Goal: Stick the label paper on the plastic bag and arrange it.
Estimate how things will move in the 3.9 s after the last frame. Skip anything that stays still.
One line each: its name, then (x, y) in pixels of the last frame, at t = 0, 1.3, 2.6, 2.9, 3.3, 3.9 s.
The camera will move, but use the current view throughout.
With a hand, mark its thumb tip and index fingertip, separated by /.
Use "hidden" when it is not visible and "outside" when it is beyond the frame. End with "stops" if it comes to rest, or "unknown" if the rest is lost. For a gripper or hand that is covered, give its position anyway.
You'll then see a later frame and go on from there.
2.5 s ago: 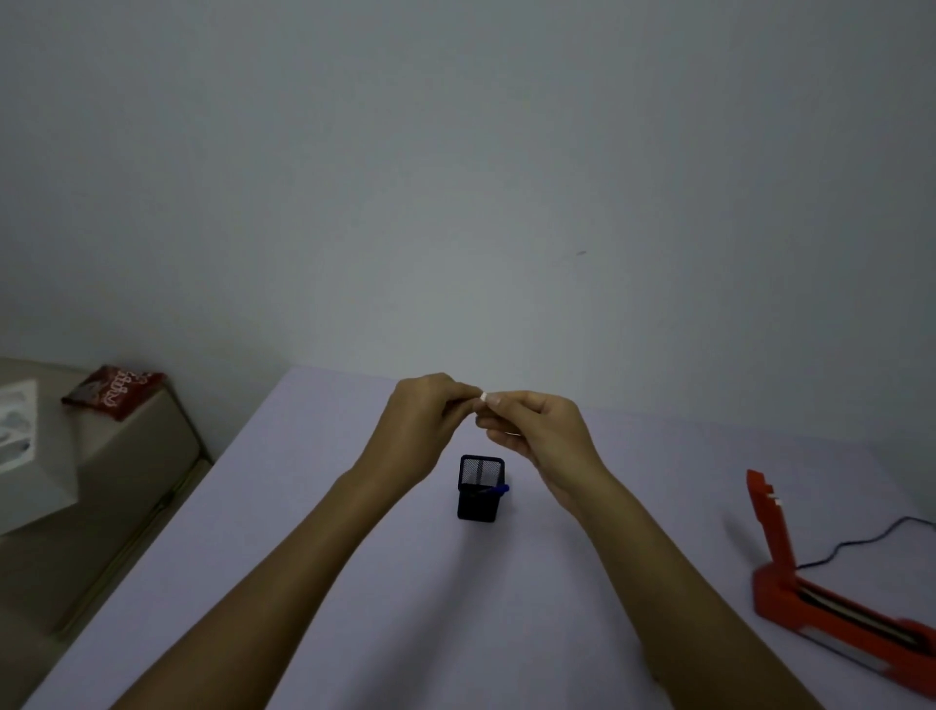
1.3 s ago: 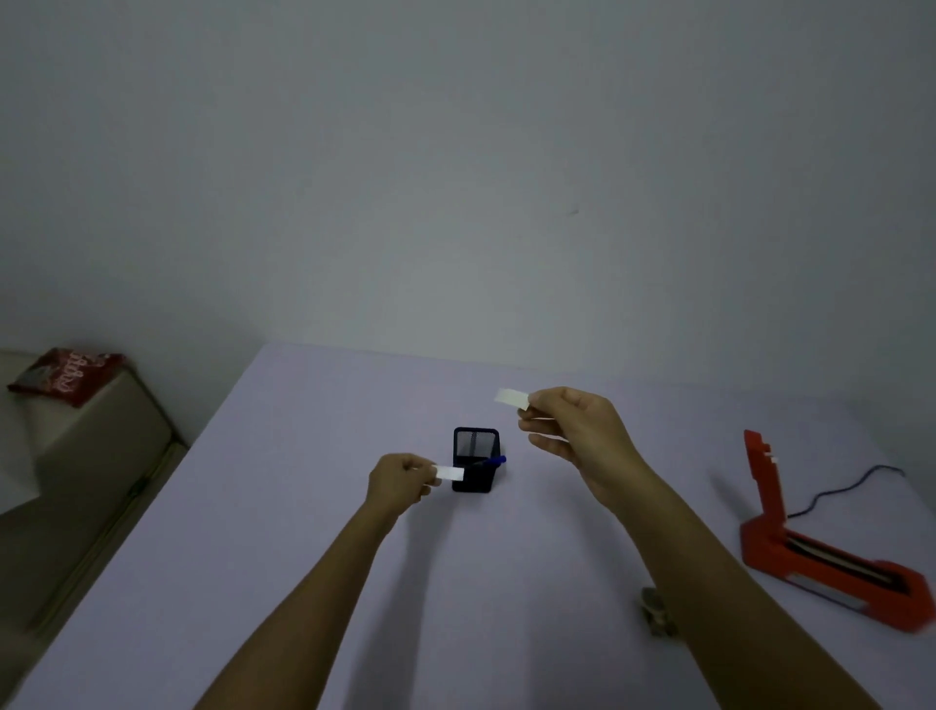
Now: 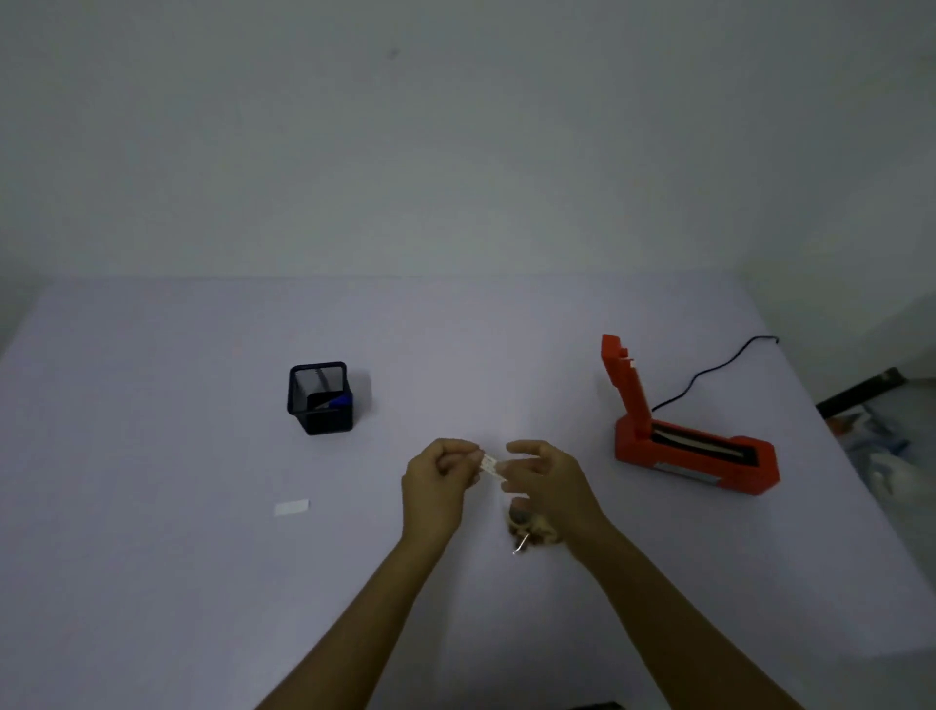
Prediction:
white handwritten label: (490, 466) (527, 488) stops
left hand: (473, 457)/(478, 454) (516, 482)/(512, 487) (523, 482)/(505, 482) (517, 487)/(508, 484) (520, 474)/(508, 484) (520, 483)/(510, 488)
right hand: (499, 465)/(505, 452) (538, 484)/(538, 481) (532, 484)/(539, 485) (522, 483)/(534, 489) (536, 484)/(539, 489) (528, 484)/(548, 469)

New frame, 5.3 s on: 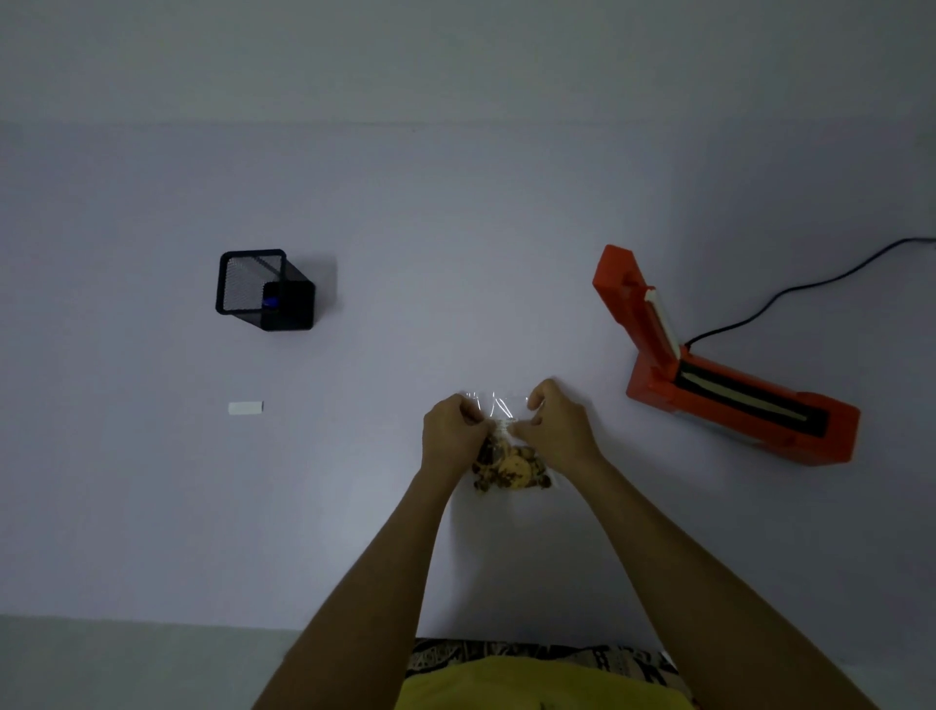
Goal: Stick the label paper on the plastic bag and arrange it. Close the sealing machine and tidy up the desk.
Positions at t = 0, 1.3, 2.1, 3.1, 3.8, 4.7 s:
white handwritten label: (502, 427) (504, 420) (463, 313) (446, 236) stops
clear plastic bag of snacks: (509, 454) (505, 444) (461, 335) (445, 261) stops
red heat sealing machine: (741, 403) (741, 403) (741, 403) (741, 403) (740, 400) (698, 297)
left hand: (492, 421)/(481, 421) (506, 466)/(488, 425) (460, 362)/(444, 315) (492, 365)/(480, 327) (643, 391)/(632, 333) (681, 344)/(681, 263)
right hand: (512, 427)/(532, 409) (507, 481)/(521, 432) (456, 370)/(480, 325) (536, 488)/(534, 436) (801, 453)/(832, 406) (762, 345)/(779, 288)

